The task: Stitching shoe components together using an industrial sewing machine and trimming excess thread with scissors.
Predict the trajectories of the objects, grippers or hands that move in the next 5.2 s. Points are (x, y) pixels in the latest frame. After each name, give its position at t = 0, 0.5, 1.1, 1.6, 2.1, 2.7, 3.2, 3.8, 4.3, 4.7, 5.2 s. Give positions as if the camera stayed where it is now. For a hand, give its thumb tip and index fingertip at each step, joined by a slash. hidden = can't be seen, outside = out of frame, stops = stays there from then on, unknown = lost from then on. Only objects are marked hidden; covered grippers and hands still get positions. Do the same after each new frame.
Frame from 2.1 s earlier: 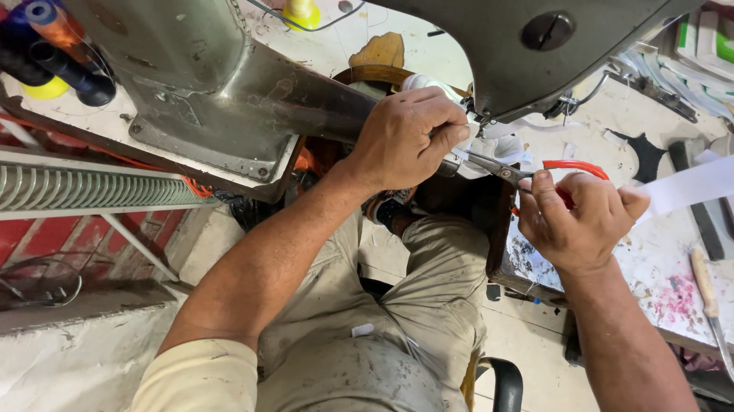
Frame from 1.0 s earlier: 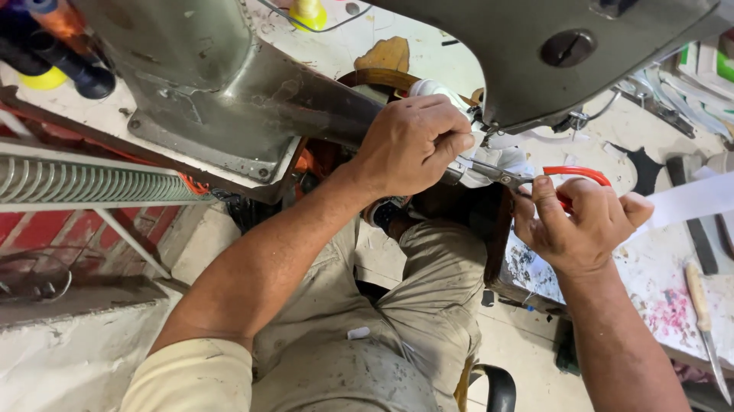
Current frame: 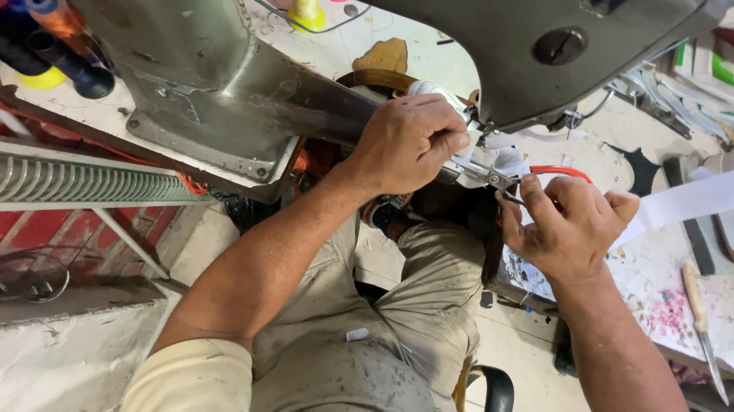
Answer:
red-handled scissors: (509, 183) (508, 184) (500, 182) (608, 249) stops
small white fabric patch: hidden hidden hidden hidden hidden hidden hidden (501, 245) (455, 250) (439, 243) (426, 211)
left hand: (465, 136)/(454, 139) (465, 136)/(452, 140) (464, 135)/(453, 140) (442, 173)/(444, 177) (449, 158)/(445, 151) (462, 180)/(459, 150) (394, 191)/(391, 179) (473, 257)/(474, 235) (446, 264)/(450, 254) (439, 261)/(438, 255) (411, 188)/(421, 180)
right hand: (508, 193)/(525, 182) (513, 192)/(525, 184) (505, 188)/(517, 185) (600, 258)/(619, 246) (523, 216)/(532, 211) (634, 197)/(640, 181) (566, 122)/(551, 99) (510, 268)/(509, 235) (443, 256)/(450, 253) (444, 247)/(435, 246) (429, 209)/(444, 207)

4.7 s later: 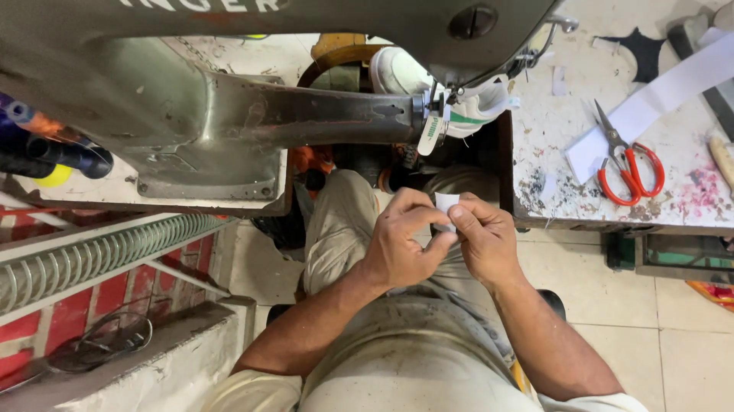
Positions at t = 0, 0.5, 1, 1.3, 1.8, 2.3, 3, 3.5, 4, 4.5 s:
white sneaker with green stripe: (450, 101) (450, 101) (459, 106) (463, 112) stops
small white fabric patch: (446, 209) (427, 181) (434, 167) (437, 159) (431, 155) (430, 154) (433, 141) (428, 147) (427, 148) (422, 141)
left hand: (450, 228)/(446, 223) (402, 171)/(408, 163) (412, 143)/(431, 141) (415, 128)/(434, 126) (425, 130)/(439, 125) (429, 108)/(434, 107) (426, 105)/(432, 97) (422, 108)/(428, 114) (419, 108)/(426, 116) (416, 115)/(416, 102)
right hand: (454, 209)/(445, 211) (429, 178)/(443, 172) (438, 159)/(450, 152) (443, 152)/(454, 145) (437, 148)/(449, 141) (436, 148)/(449, 143) (437, 139)/(450, 133) (439, 137)/(454, 135) (436, 136)/(454, 134) (435, 127)/(435, 118)

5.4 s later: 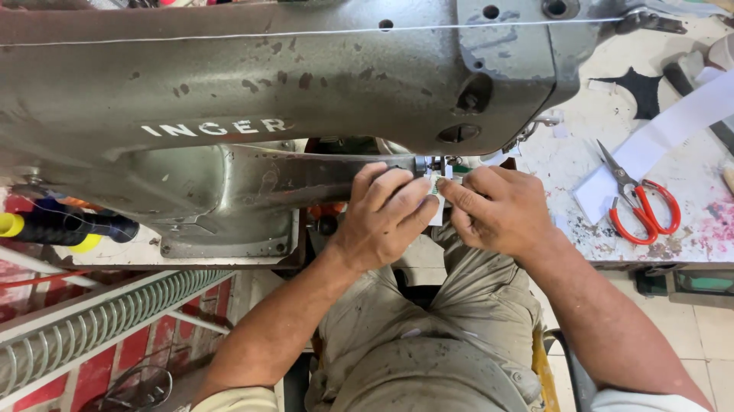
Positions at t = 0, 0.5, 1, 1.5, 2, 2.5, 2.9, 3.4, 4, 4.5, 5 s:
white sneaker with green stripe: (459, 162) (447, 164) (439, 158) (439, 158) (462, 164) stops
gooseneck work lamp: hidden hidden hidden hidden (536, 116) (575, 185) (546, 168) (712, 18) (624, 199) (625, 184) (660, 167)
left hand: (423, 199)/(436, 201) (432, 209)/(441, 204) (436, 209)/(442, 206) (436, 208)/(441, 206) (431, 204)/(441, 206) (427, 207)/(442, 209) (427, 204)/(442, 212) (434, 201)/(442, 209) (428, 201)/(440, 212) (423, 198)/(438, 212) (431, 206)/(444, 208)
right hand: (461, 198)/(434, 181) (463, 148)/(456, 153) (457, 158)/(459, 174) (463, 149)/(460, 145) (524, 130)/(542, 110) (550, 236)/(594, 160) (536, 220)/(561, 148) (663, 52)/outside (610, 229)/(604, 148) (594, 185)/(630, 127) (630, 178)/(667, 95)

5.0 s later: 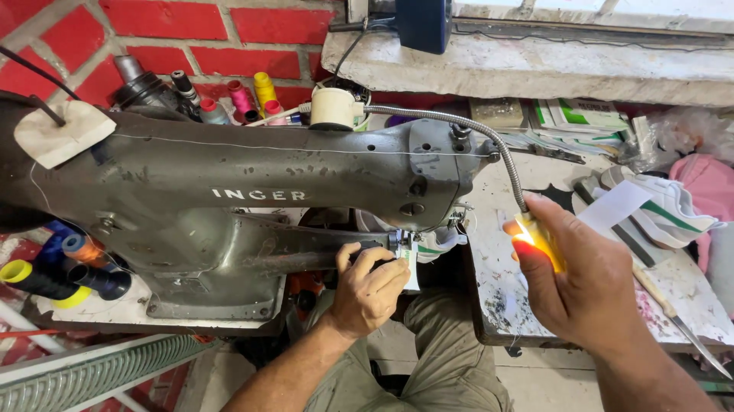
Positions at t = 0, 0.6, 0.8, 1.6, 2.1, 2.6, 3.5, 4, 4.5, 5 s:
white sneaker with green stripe: (424, 241) (429, 243) (430, 243) (429, 242) (428, 245) (426, 247) (413, 239) (415, 243) (412, 242) (385, 233)
gooseneck work lamp: (538, 243) (547, 217) (547, 217) (538, 232) (543, 222) stops
right hand: (523, 250)/(533, 200) (520, 262)/(553, 181) (528, 243)/(555, 189) (519, 264)/(545, 208) (518, 239)/(538, 184) (492, 188)/(486, 122) (442, 255)/(453, 243) (425, 243)/(425, 247) (411, 236)/(422, 243) (417, 235)/(423, 238)

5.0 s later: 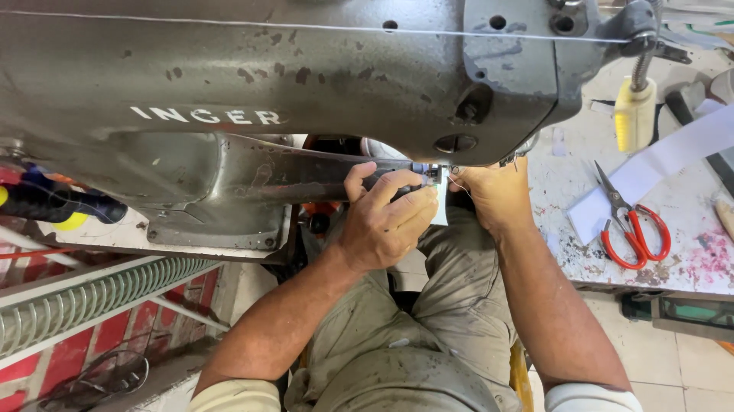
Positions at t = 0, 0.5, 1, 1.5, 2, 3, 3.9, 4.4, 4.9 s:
white sneaker with green stripe: (407, 158) (445, 174) (458, 196) (454, 187) (452, 188) (452, 188) (452, 189) (450, 186) (444, 181)
gooseneck work lamp: (635, 114) (635, 114) (632, 107) (721, 211) (724, 213) (705, 225) (590, 200) (599, 191) (620, 219)
right hand: (447, 159)/(454, 162) (468, 186)/(483, 184) (596, 98)/(637, 64) (670, 209)/(691, 148) (675, 214)/(685, 158) (658, 235)/(668, 173) (538, 211)/(592, 146) (569, 213)/(637, 170) (618, 255)/(619, 190)

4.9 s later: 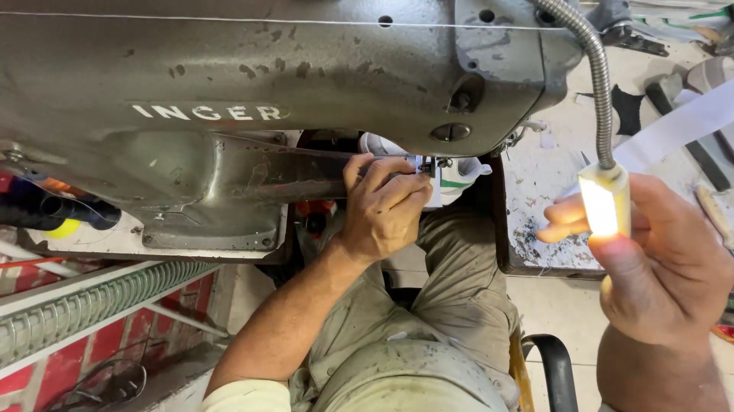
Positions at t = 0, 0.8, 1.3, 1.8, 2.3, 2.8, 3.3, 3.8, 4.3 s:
white sneaker with green stripe: (436, 174) (404, 155) (400, 155) (398, 155) (396, 153) (391, 151) (391, 151) (393, 152) (396, 155)
left hand: (421, 184)/(429, 194) (423, 186)/(426, 198) (424, 192)/(424, 203) (423, 193)/(422, 206) (420, 190)/(421, 203) (419, 187)/(421, 200) (422, 186)/(423, 192) (425, 188)/(424, 183) (427, 202)/(424, 180)
right hand: (603, 237)/(602, 175) (441, 159)/(429, 144) (434, 153)/(437, 130) (434, 157)/(437, 136) (431, 152)/(437, 133) (427, 148)/(434, 134) (428, 144)/(432, 135) (434, 152)/(432, 136) (439, 158)/(431, 151)

